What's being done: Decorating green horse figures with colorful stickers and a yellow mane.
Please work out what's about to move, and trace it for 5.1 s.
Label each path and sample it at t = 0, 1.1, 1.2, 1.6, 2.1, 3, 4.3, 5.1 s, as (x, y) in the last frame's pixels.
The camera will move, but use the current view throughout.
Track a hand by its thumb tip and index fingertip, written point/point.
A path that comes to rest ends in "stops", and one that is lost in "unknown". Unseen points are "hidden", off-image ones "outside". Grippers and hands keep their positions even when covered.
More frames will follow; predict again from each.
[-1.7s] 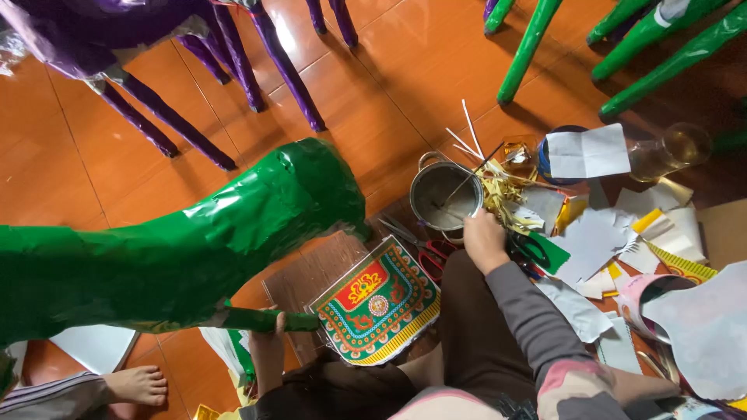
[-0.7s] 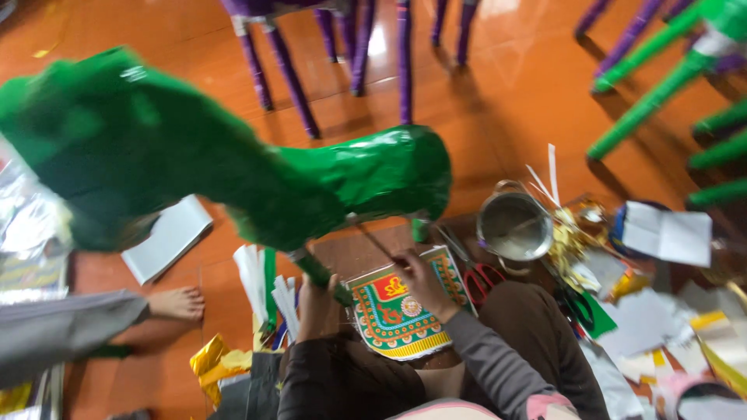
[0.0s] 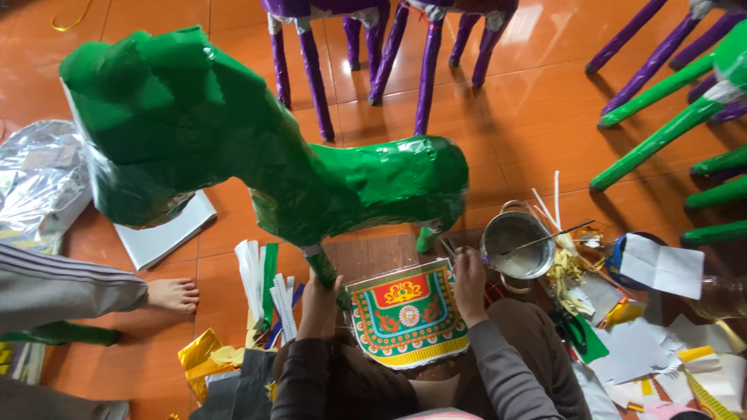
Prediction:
green paper horse figure: (309, 187) (340, 204) stops
thin wooden glue brush: (448, 247) (507, 264) (512, 266) (494, 274) (444, 303) (454, 321) (426, 289) (535, 266)
left hand: (341, 279)/(321, 263) (289, 297)/(276, 275) (296, 299)/(282, 278) (350, 344)/(336, 323) (392, 355)/(384, 323) (399, 366)/(385, 322) (397, 364)/(384, 320) (325, 345)/(323, 332)
right hand: (463, 256)/(457, 252) (518, 288)/(516, 277) (523, 289)/(521, 278) (502, 304)/(502, 294) (465, 320)/(456, 310) (471, 319)/(467, 320) (450, 303)/(447, 306) (487, 261)/(491, 244)

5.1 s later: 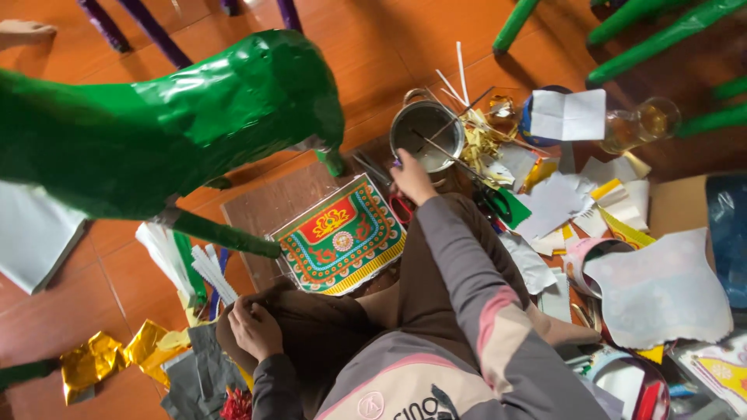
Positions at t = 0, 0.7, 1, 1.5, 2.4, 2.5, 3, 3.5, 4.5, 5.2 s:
left hand: (253, 308)/(246, 297) (254, 305)/(248, 294) (254, 307)/(246, 297) (252, 309)/(246, 299) (255, 308)/(251, 297) (254, 308)/(251, 298) (250, 309)/(249, 300) (250, 307)/(246, 302) (210, 358)/(201, 355) (180, 363)/(181, 362)
right hand: (393, 169)/(396, 150) (400, 215)/(397, 192) (415, 194)/(412, 176) (409, 202)/(412, 184) (520, 232)/(519, 236) (504, 223)/(502, 232) (453, 211)/(454, 210) (403, 178)/(406, 164) (396, 198)/(400, 178) (400, 217)/(401, 197)

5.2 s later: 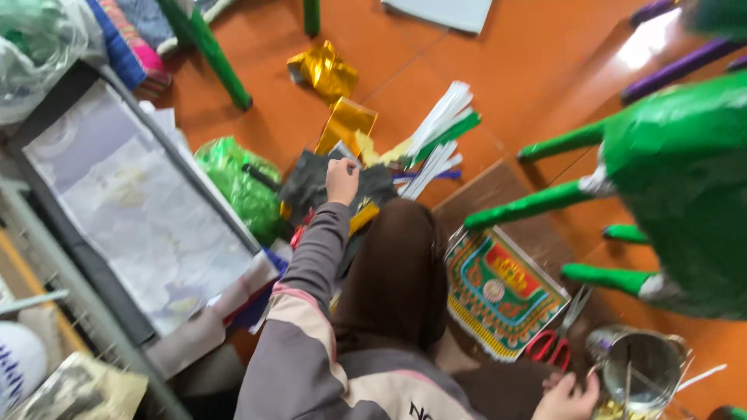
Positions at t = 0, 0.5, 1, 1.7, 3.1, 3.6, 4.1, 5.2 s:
yellow paper cutout: hidden (340, 131) (447, 217) (463, 262) (501, 310) (494, 338) (503, 350) (496, 293)
yellow paper cutout: hidden (342, 133) (449, 205) (459, 244) hidden hidden hidden (357, 229)
left hand: (354, 168)/(355, 168) (348, 138)/(339, 139) (447, 232)/(446, 236) (454, 267)/(465, 258) unknown

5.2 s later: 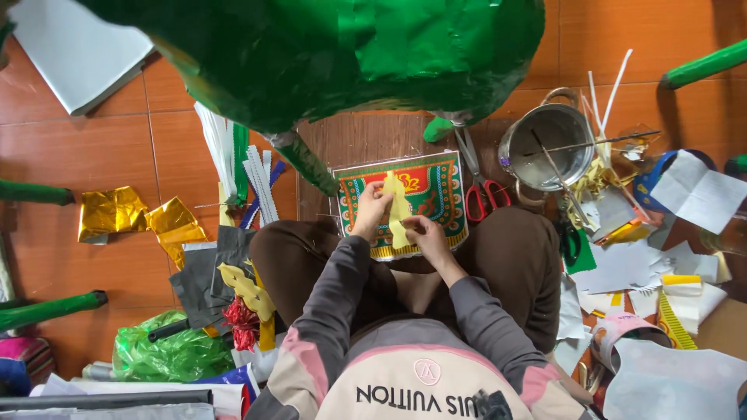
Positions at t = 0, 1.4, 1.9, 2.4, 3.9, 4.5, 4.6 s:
colorful saddle sticker: (403, 201) (403, 201) (403, 201) (393, 216) (399, 209) (389, 211) (387, 211)
yellow paper cutout: (397, 210) (408, 219) (399, 206) (399, 206) (368, 188) (363, 194) (362, 194)
left hand: (392, 197)/(388, 184) (406, 211)/(406, 184) (404, 263)/(404, 251) (383, 247)/(386, 227) (395, 230)/(399, 226) (384, 241)/(392, 238) (384, 243)/(391, 241)
right hand: (402, 234)/(401, 222) (391, 274)/(399, 245) (431, 194)/(438, 175) (437, 193)/(439, 197) (412, 250)/(407, 246) (429, 228)/(423, 221) (433, 226)/(423, 218)

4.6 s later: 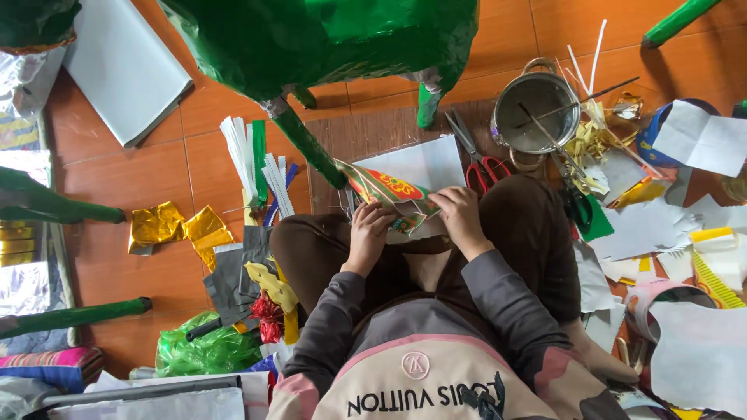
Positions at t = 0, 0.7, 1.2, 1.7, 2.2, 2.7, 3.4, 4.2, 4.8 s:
colorful saddle sticker: (393, 195) (380, 196) (370, 214) (354, 244) (376, 210) (388, 201) (379, 113) (374, 89) (378, 83)
yellow paper cutout: (371, 187) hidden hidden hidden hidden hidden (380, 118) (374, 92) (374, 92)
left hand: (391, 221)/(397, 217) (384, 217)/(388, 215) (374, 235)/(381, 233) (347, 264)/(355, 261) (379, 225)/(388, 211) (374, 221)/(373, 203) (272, 90)/(278, 102) (273, 77)/(263, 92) (359, 20)/(369, 5)
right hand: (440, 205)/(429, 198) (440, 186)/(439, 183) (461, 165)/(461, 166) (456, 158)/(460, 149) (406, 213)/(404, 215) (423, 194)/(411, 192) (467, 53)/(471, 58) (467, 16)/(472, 29) (464, 13)/(467, 25)

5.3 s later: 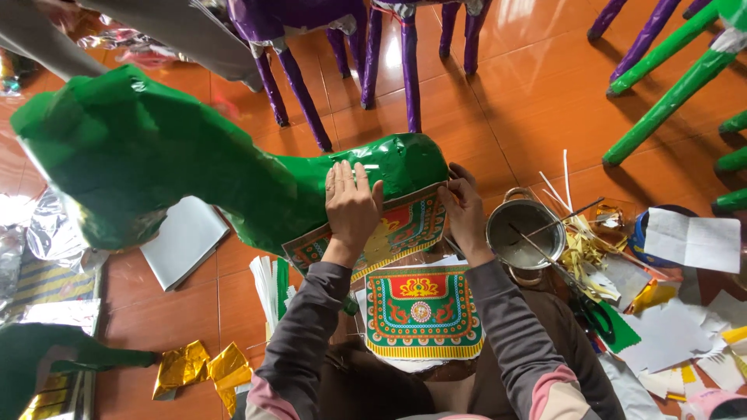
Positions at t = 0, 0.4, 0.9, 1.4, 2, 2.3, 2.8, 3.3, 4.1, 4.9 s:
green paper horse figure: (292, 198) (292, 198) (292, 198) (292, 198) (296, 211) (295, 241) (329, 232) (325, 257) (323, 258) (316, 262)
colorful saddle sticker: (385, 233) (388, 236) (388, 240) (397, 292) stops
yellow paper cutout: (383, 238) (382, 242) (382, 245) (399, 292) stops
left hand: (383, 182)/(359, 165) (384, 187)/(362, 171) (383, 186)/(361, 172) (300, 265)/(292, 247) (349, 316)/(340, 309) (356, 328)/(348, 324) (357, 330)/(345, 319) (306, 355)/(281, 332) (319, 321)/(227, 297) (286, 338)/(251, 326)
right hand: (439, 188)/(440, 192) (439, 186)/(446, 191) (439, 185)/(460, 147) (450, 241)/(446, 234) (418, 259)/(422, 234) (431, 268)/(428, 251) (454, 284)/(454, 281) (492, 281)/(494, 284) (384, 305)/(370, 263) (511, 251)/(516, 248)

